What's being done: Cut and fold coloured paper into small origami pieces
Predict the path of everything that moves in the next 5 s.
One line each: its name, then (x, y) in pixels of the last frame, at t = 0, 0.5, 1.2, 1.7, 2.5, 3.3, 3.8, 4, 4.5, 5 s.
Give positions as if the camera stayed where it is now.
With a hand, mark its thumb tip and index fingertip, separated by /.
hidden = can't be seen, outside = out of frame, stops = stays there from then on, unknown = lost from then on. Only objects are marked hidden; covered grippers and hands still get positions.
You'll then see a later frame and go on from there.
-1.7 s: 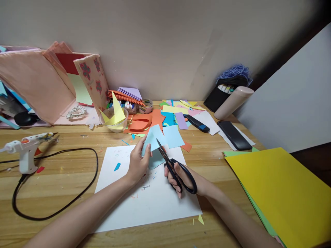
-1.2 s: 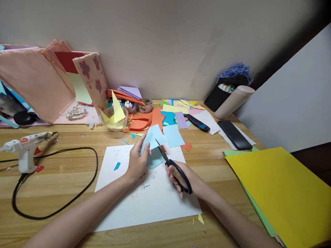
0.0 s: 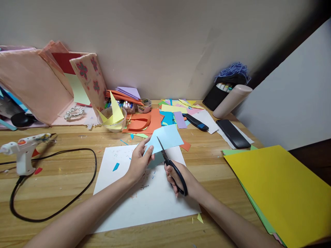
black scissors: (169, 163) (167, 166) (167, 166) (167, 165) (192, 142) (195, 144) stops
light blue paper piece: (156, 141) (157, 147) (157, 150) (154, 154) (132, 141) (133, 145) stops
light blue paper piece: (156, 160) (156, 160) (156, 160) (156, 160) (156, 160) (168, 158) (162, 158) (162, 159) (165, 159) (167, 162)
left hand: (153, 146)/(153, 138) (153, 142)/(149, 152) (156, 143)/(154, 154) (159, 145)/(155, 157) (148, 149)/(142, 143) (164, 152)/(166, 158) (158, 150)/(163, 152) (159, 150)/(161, 154) (162, 149)/(163, 158) (166, 158)/(167, 162)
right hand: (164, 165)/(164, 173) (166, 169)/(164, 178) (164, 169)/(162, 177) (163, 167)/(163, 175) (192, 145)/(194, 142) (177, 150)/(171, 147) (169, 159)/(158, 150) (168, 160)/(157, 150) (170, 154)/(167, 152) (170, 155)/(169, 158)

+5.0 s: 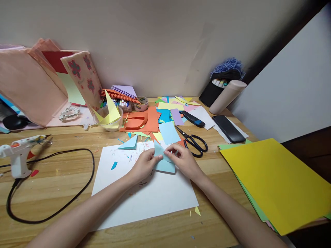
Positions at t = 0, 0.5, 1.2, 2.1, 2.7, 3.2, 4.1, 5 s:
light blue paper piece: (164, 159) (162, 160) (161, 167) (165, 165) (164, 167) (164, 167) (162, 166) (167, 164)
left hand: (163, 155)/(164, 159) (164, 156)/(163, 158) (164, 160)/(160, 166) (166, 158)/(163, 166) (165, 158)/(161, 167) (165, 159)/(159, 167) (163, 153)/(160, 159) (164, 157)/(162, 162)

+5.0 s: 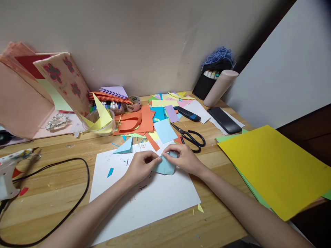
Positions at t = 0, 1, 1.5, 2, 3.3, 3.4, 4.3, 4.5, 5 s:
black scissors: (188, 136) (191, 128) (163, 164) (162, 165) (160, 166) (160, 167) (160, 165) (160, 164) (160, 168)
light blue paper piece: (165, 165) (152, 143) (139, 133) (146, 137) (144, 135) (144, 136) (150, 143) (150, 143) (151, 149)
left hand: (161, 158)/(160, 163) (146, 144)/(147, 151) (130, 138)/(135, 141) (138, 142)/(141, 149) (137, 141)/(141, 146) (138, 140)/(141, 147) (145, 143)/(148, 151) (145, 142)/(148, 149) (143, 142)/(141, 155)
right hand: (166, 154)/(164, 157) (185, 132)/(191, 136) (171, 168)/(161, 174) (168, 171)/(160, 175) (161, 175)/(165, 176) (161, 176)/(164, 177) (163, 173)/(164, 176) (161, 170)/(164, 174) (163, 174)/(162, 179)

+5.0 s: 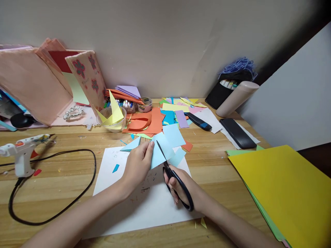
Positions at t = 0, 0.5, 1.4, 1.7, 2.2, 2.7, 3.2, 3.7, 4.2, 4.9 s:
black scissors: (170, 172) (170, 171) (172, 171) (171, 168) (200, 140) stops
light blue paper piece: (160, 151) (160, 152) (160, 158) (157, 157) (139, 140) (133, 150) stops
light blue folded paper rectangle: (175, 135) (175, 135) (175, 135) (175, 135) (175, 135) (175, 135) (174, 134) (182, 134) (163, 154) (160, 153)
left hand: (153, 143)/(149, 156) (155, 143)/(153, 156) (159, 146)/(153, 160) (156, 143)/(151, 156) (146, 140)/(145, 138) (165, 162)/(171, 159) (165, 162)/(170, 159) (164, 160)/(169, 153) (167, 162)/(162, 141) (166, 162)/(167, 144)
right hand: (171, 179)/(167, 183) (169, 178)/(167, 182) (168, 177)/(167, 184) (168, 175)/(167, 180) (195, 141)/(200, 143) (176, 142)/(181, 139) (178, 141)/(180, 138) (189, 141)/(189, 145) (165, 166)/(164, 163) (164, 173)/(160, 158)

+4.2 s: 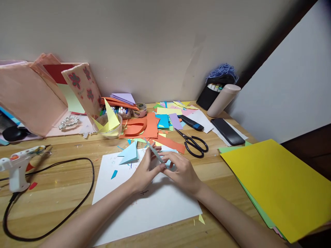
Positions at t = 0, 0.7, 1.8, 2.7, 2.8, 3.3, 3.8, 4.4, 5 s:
light blue folded paper rectangle: (158, 156) (154, 154) (159, 149) (157, 145) (158, 147) (166, 160) (164, 160) (167, 161) (169, 160)
left hand: (163, 164)/(157, 144) (162, 164)/(162, 147) (158, 154)/(160, 147) (155, 151)/(154, 145) (156, 152)/(155, 145) (164, 170)/(169, 157) (149, 155)/(148, 140) (152, 161)/(159, 150) (157, 162)/(162, 149)
right hand: (162, 167)/(160, 165) (161, 174)/(157, 161) (166, 158)/(166, 164) (167, 158)/(164, 158) (167, 157)/(165, 157) (162, 165)/(164, 164) (175, 154)/(175, 154) (174, 151)/(176, 149) (176, 152)/(175, 146)

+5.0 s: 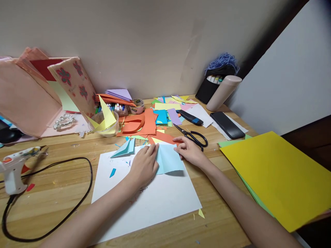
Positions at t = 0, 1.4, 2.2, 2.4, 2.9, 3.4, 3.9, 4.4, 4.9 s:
light blue folded paper rectangle: (167, 158) (167, 154) (166, 155) (167, 155) (169, 151) (171, 152) (173, 152) (175, 154) (177, 156)
right hand: (175, 148)/(173, 142) (175, 146)/(175, 139) (176, 148)/(176, 141) (177, 149)/(176, 141) (175, 147)/(176, 138) (176, 149)/(178, 141) (176, 155)/(177, 144) (179, 158)/(179, 146) (181, 161)/(179, 150)

